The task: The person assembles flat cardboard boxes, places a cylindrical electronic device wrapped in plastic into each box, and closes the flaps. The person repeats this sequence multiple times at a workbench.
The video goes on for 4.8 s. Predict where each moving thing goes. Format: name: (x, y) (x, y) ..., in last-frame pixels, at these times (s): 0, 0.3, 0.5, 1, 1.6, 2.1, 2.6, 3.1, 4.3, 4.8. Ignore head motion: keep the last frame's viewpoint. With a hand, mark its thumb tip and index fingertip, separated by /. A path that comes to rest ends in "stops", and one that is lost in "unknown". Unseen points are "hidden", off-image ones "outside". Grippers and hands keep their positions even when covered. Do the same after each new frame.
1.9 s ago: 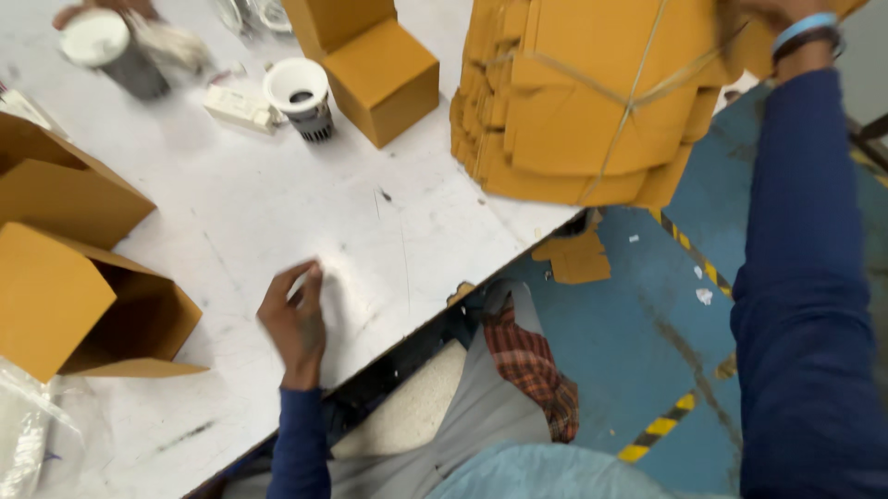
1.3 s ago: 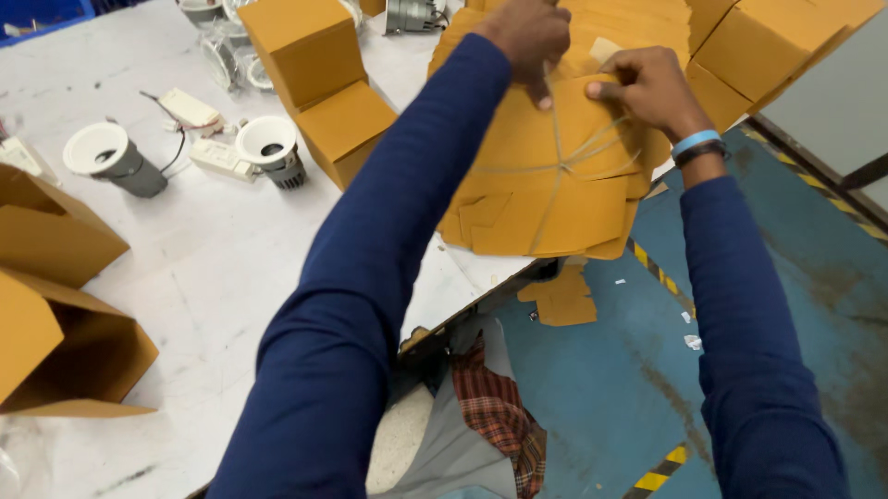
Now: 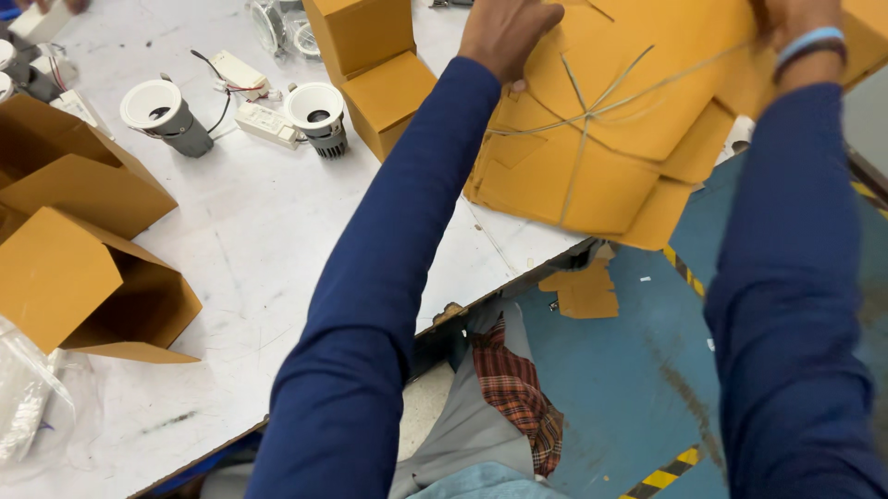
brown folding cardboard box: hidden (676, 80) (683, 78) (754, 77) (302, 379) (209, 350) (226, 352) (241, 361) (276, 308) (277, 304)
thin twine string: (586, 116) (585, 125) (603, 119) (300, 237) stops
left hand: (522, 78)/(538, 28) (543, 81)/(540, 40) (561, 77)/(551, 38) unknown

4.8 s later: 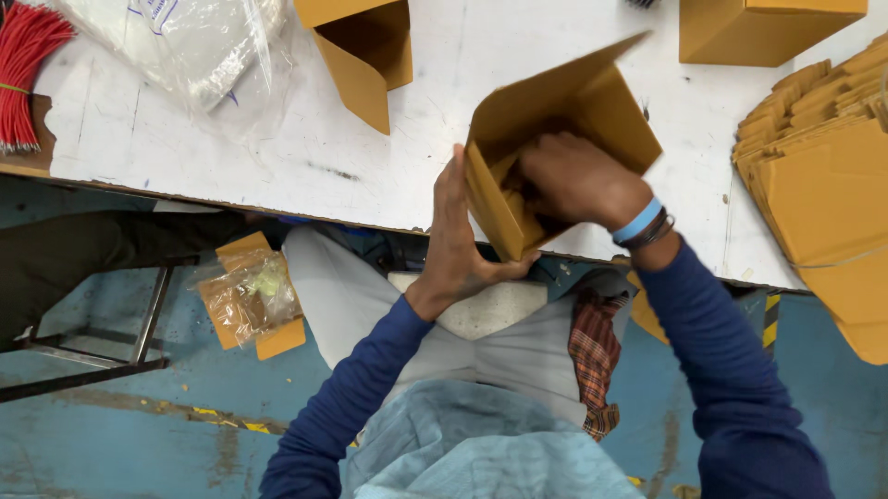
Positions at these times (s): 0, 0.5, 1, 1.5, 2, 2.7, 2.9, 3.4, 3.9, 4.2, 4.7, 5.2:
brown folding cardboard box: (555, 146) (545, 106) (502, 88) (459, 37) (511, 39) stops
cylindrical downlight with white rim: outside outside outside (621, 125) (620, 126) (615, 131) stops
clear plastic bag: hidden hidden hidden hidden (252, 56) (446, 256) (475, 259) (473, 266) (542, 273) (605, 314) (563, 267) (648, 192)
left hand: (541, 262)/(452, 149) (522, 232)/(450, 109) (485, 196)/(413, 83) (473, 157)/(388, 72) (257, 65)/(257, 60) (441, 204)/(420, 223) (483, 207)/(440, 235) (488, 212)/(473, 239) (498, 232)/(462, 249) (524, 237)/(519, 198) (552, 216)/(559, 220) (621, 135)/(612, 130)
right hand: (533, 200)/(522, 179) (506, 188)/(497, 175) outside (586, 143)/(648, 110) (583, 172)/(626, 141) (522, 264)/(533, 234) (485, 248)/(487, 239) (615, 228)/(600, 236) (586, 274)/(602, 240) (599, 270)/(605, 263) (620, 278)/(602, 291) (715, 117)/(688, 130)

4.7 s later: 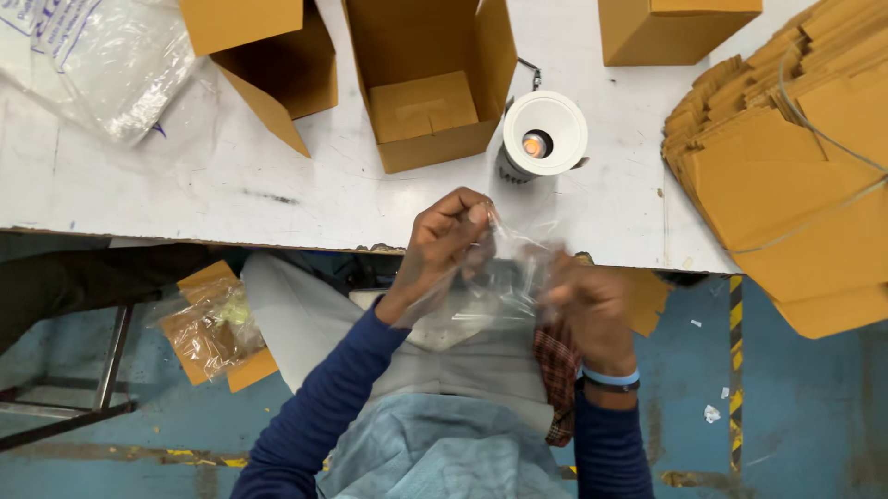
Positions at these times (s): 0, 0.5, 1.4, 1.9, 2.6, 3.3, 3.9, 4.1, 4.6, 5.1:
brown folding cardboard box: (427, 80) (427, 80) (427, 80) (427, 80) (427, 80) (445, 48) (438, 55) (452, 54) (462, 69) (479, 75)
cylindrical downlight with white rim: (541, 137) (540, 138) (562, 177) (566, 180) (704, 197) (434, 95) (398, 105) (405, 98) (450, 119) (432, 117)
white LED driver with cable: hidden hidden outside (524, 4) (530, 32) (516, 217) (516, 217) (522, 212) (644, 156) hidden
clear plastic bag: (506, 270) (577, 191) (581, 135) (566, 167) (704, 193) (428, 84) (396, 100) (404, 93) (448, 110) hidden
left hand: (487, 222)/(496, 225) (541, 139)/(535, 134) (542, 104)/(540, 132) (503, 163)/(498, 127) (430, 129)/(360, 82) (381, 102)/(396, 84) (473, 102)/(480, 59) (505, 119)/(481, 55) (504, 175)/(463, 113) (475, 178)/(473, 158)
right hand: (563, 276)/(549, 290) (629, 115)/(609, 128) (599, 159)/(587, 154) (620, 181)/(620, 159) (580, 238)/(644, 169) (471, 82)/(439, 58) (468, 85)/(473, 71) (547, 202)/(556, 165) (626, 186)/(727, 120) (429, 97)/(409, 72)

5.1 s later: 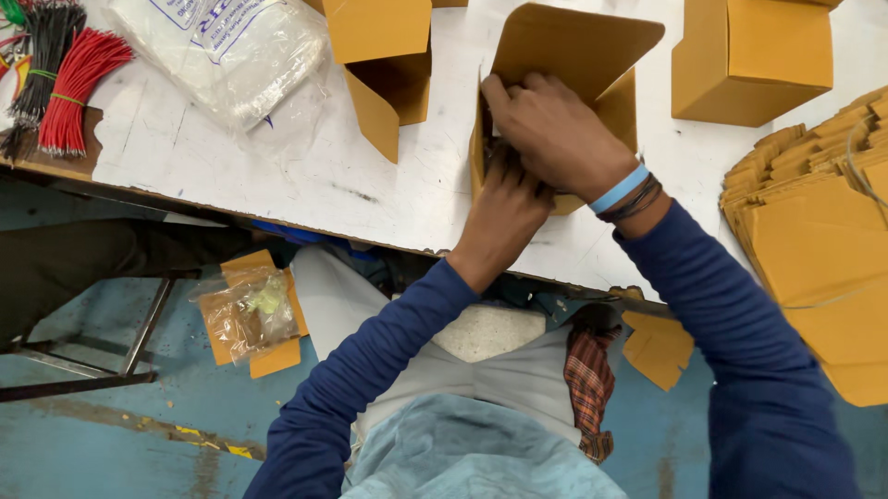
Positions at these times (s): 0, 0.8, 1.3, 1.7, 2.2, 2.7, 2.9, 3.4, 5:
brown folding cardboard box: (558, 111) (555, 108) (522, 106) (531, 106) (533, 103) (525, 121) (522, 128) (533, 151) (508, 147)
cylindrical downlight with white rim: (519, 142) (497, 134) (530, 154) (530, 154) (530, 154) (530, 154) hidden hidden hidden
left hand: (539, 203)/(540, 184) (531, 206)/(544, 184) (464, 119)/(460, 87) (497, 112)/(482, 71) (511, 122)/(487, 73) (525, 142)/(483, 68) (521, 165)/(470, 63) (518, 205)/(490, 145) (510, 215)/(438, 107)
right hand: (514, 124)/(500, 100) (510, 124)/(491, 112) (493, 157)/(475, 115) (514, 136)/(509, 120) (500, 127)/(498, 123) (542, 208)/(576, 143) (531, 217)/(530, 173) (603, 159)/(566, 148) (463, 125)/(459, 101)

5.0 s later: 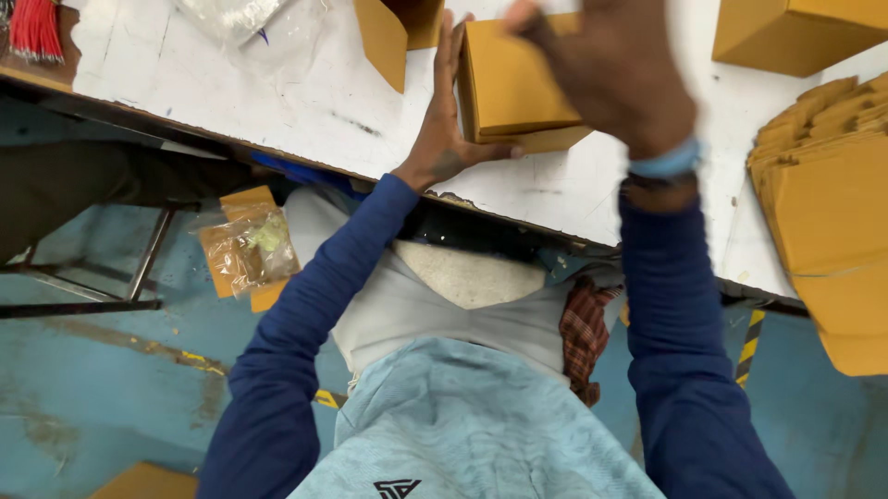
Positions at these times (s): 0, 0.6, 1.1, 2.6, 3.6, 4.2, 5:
brown folding cardboard box: (524, 83) (539, 86) (669, 127) outside stops
stack of flat cardboard blanks: (830, 215) (830, 215) (830, 215) (830, 215) outside (873, 247) (862, 263)
left hand: (520, 160)/(451, 31) (524, 153)/(467, 24) (505, 148)/(497, 73) (490, 149)/(493, 119) (489, 144)/(492, 120) (484, 146)/(487, 121) outside
right hand: (477, 51)/(474, 22) (455, 95)/outside (658, 186)/outside unknown

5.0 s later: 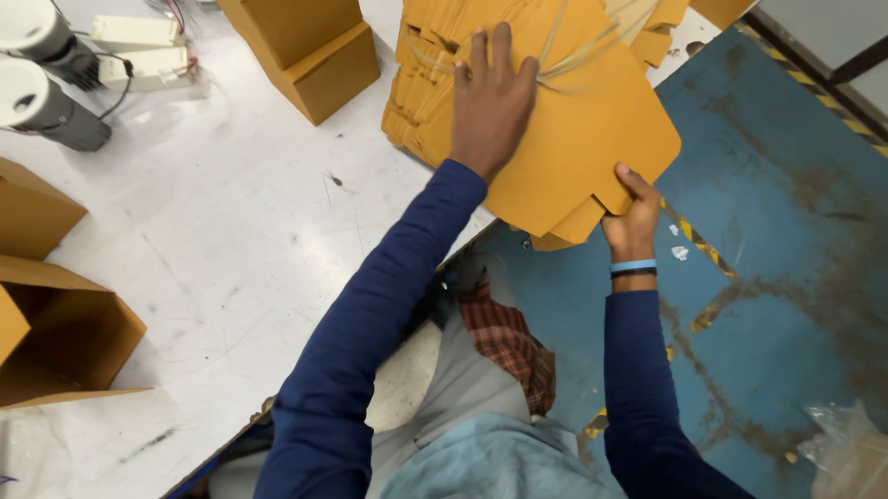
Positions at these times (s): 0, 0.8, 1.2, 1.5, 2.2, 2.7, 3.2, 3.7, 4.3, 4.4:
stack of flat cardboard blanks: (541, 118) (535, 105) (538, 120) (571, 151) (554, 192) (480, 166) (508, 91) (508, 83) (489, 128) (489, 128)
thin twine string: (541, 78) outside outside (494, 4) (446, 31) hidden hidden hidden hidden hidden
flat brown cardboard blank: hidden hidden hidden hidden hidden hidden (509, 89) (510, 78) (468, 129) (460, 126)
left hand: (528, 87)/(520, 64) outside unknown
right hand: (625, 167)/(619, 152) (592, 159)/(590, 133) (575, 190)/(584, 162) (630, 237)/(633, 210) (611, 278)/(612, 253) (581, 261)/(600, 196) (566, 127)/(587, 96) (560, 95)/(629, 44) (463, 107)/(503, 52) (455, 108)/(498, 60)

